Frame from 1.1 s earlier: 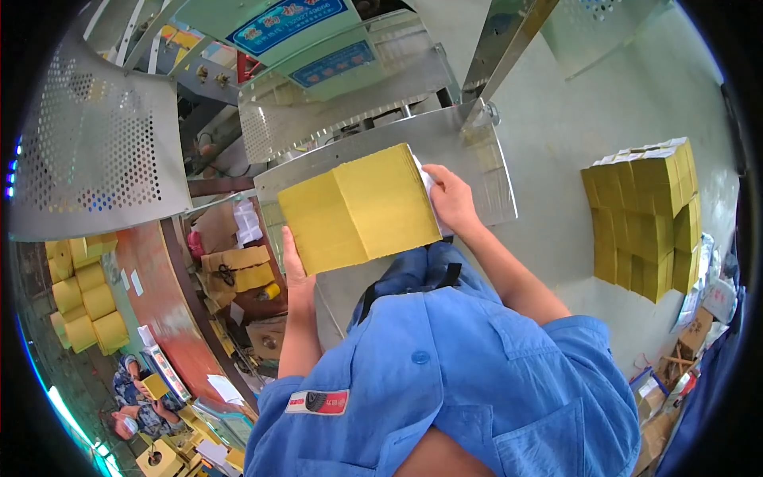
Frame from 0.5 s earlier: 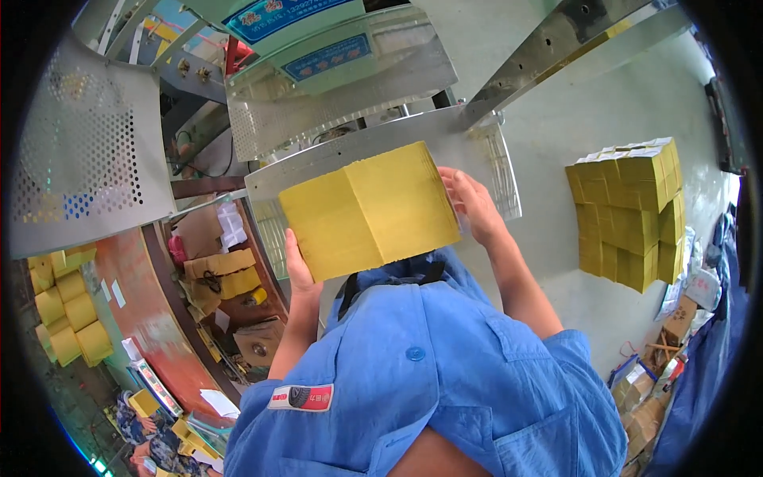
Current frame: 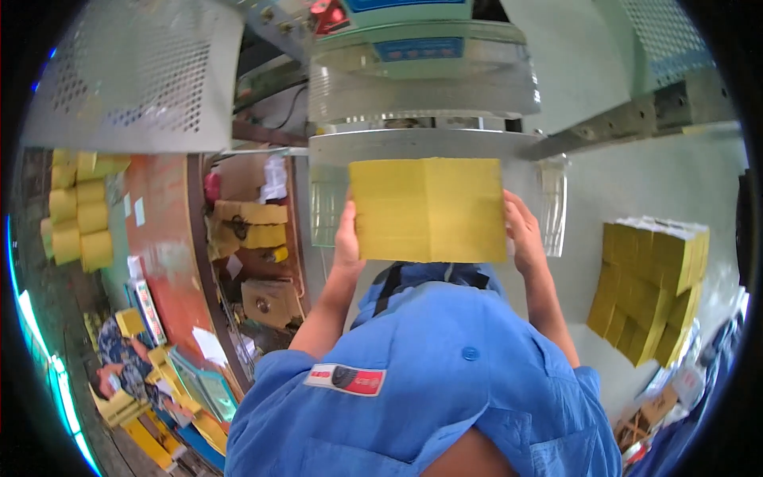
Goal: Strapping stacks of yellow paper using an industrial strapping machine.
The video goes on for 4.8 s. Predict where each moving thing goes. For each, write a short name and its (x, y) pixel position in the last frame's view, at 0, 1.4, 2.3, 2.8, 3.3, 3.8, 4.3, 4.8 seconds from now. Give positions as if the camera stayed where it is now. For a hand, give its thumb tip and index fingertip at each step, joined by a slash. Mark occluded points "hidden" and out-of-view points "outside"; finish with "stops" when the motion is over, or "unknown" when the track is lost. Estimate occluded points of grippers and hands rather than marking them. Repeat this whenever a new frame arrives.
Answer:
stack of yellow paper: (428, 210) (463, 123) (467, 110) (470, 109) (473, 109) (473, 105) (429, 196) (427, 198)
left hand: (345, 204)/(365, 193) (399, 108)/(413, 103) (408, 105)/(413, 89) (416, 108)/(421, 97) (425, 107)/(430, 104) (422, 100)/(427, 96) (370, 193)/(383, 189) (329, 166)/(348, 178)
right hand: (506, 203)/(495, 193) (538, 124)/(521, 121) (539, 117)/(525, 103) (538, 114)/(523, 100) (538, 115)/(516, 109) (535, 115)/(516, 107) (502, 204)/(488, 190) (503, 207)/(492, 209)

